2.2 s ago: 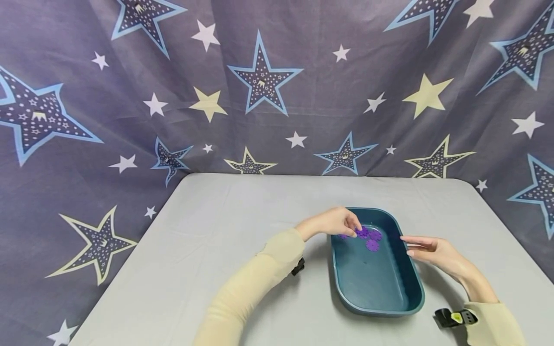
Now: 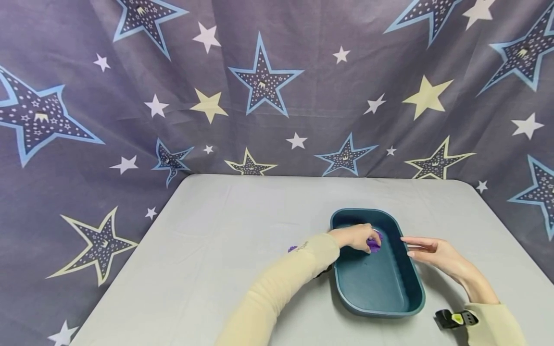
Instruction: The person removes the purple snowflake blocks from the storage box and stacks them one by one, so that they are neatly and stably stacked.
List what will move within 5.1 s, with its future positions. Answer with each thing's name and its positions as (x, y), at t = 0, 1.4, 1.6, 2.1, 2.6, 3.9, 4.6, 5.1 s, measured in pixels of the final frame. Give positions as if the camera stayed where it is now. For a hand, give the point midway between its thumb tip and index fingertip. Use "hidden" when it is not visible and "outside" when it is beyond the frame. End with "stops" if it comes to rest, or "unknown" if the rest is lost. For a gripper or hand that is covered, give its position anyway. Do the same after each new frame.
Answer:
purple snowflake block: (372, 245) (370, 248) (368, 248) (367, 246) (358, 238) (312, 241) (300, 248) (297, 250)
left hand: (368, 248) (363, 248) (361, 244) (360, 240) (351, 233) (304, 235) (293, 242) (290, 244)

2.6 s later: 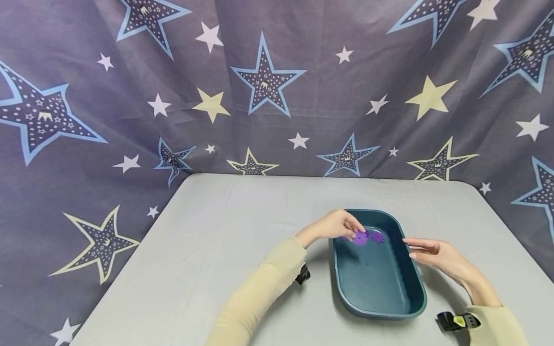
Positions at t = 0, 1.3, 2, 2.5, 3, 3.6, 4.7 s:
purple snowflake block: (360, 238) (313, 242) (302, 248) (298, 250) stops
left hand: (353, 234) (306, 236) (294, 242) (291, 244) (290, 245) (289, 243) (319, 227)

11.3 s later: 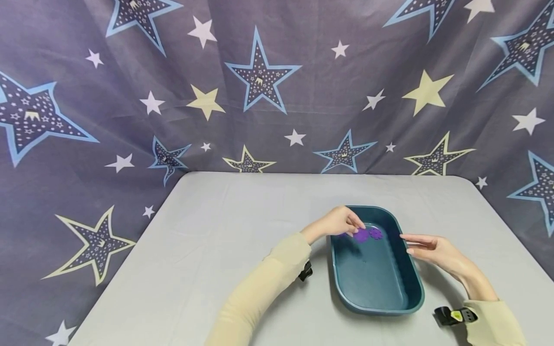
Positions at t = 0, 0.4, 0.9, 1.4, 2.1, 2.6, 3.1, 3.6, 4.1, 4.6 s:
purple snowflake block: (361, 235) (353, 235) (338, 236) (320, 240) (303, 243) (296, 246) stops
left hand: (354, 230) (345, 229) (330, 230) (313, 233) (295, 238) (288, 240) (287, 242) (287, 242) (286, 242) (290, 236)

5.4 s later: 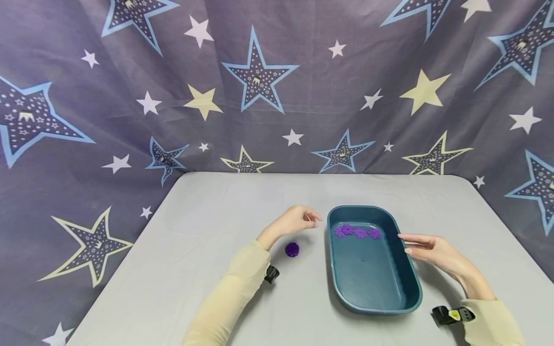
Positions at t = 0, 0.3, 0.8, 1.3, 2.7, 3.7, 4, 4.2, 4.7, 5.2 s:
left hand: (313, 222) (325, 223) (339, 226) (346, 230) (346, 230) (346, 232) (345, 232) (344, 230) (346, 228) (349, 225)

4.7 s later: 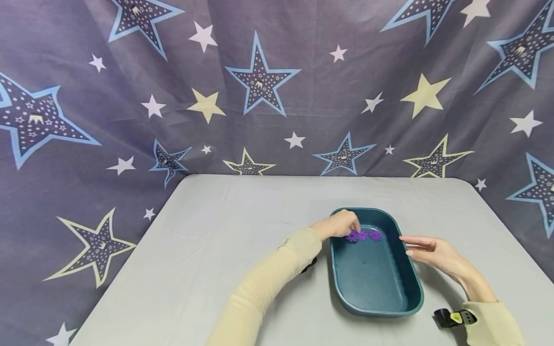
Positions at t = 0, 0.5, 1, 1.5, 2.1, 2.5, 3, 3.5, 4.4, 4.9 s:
purple snowflake block: (353, 236) (356, 234) (353, 231) (346, 230) (335, 233) (325, 234) (313, 238) (303, 241) (296, 247) (294, 248)
left hand: (348, 229) (350, 227) (346, 224) (340, 224) (327, 226) (318, 228) (306, 233) (297, 237) (288, 241) (287, 243)

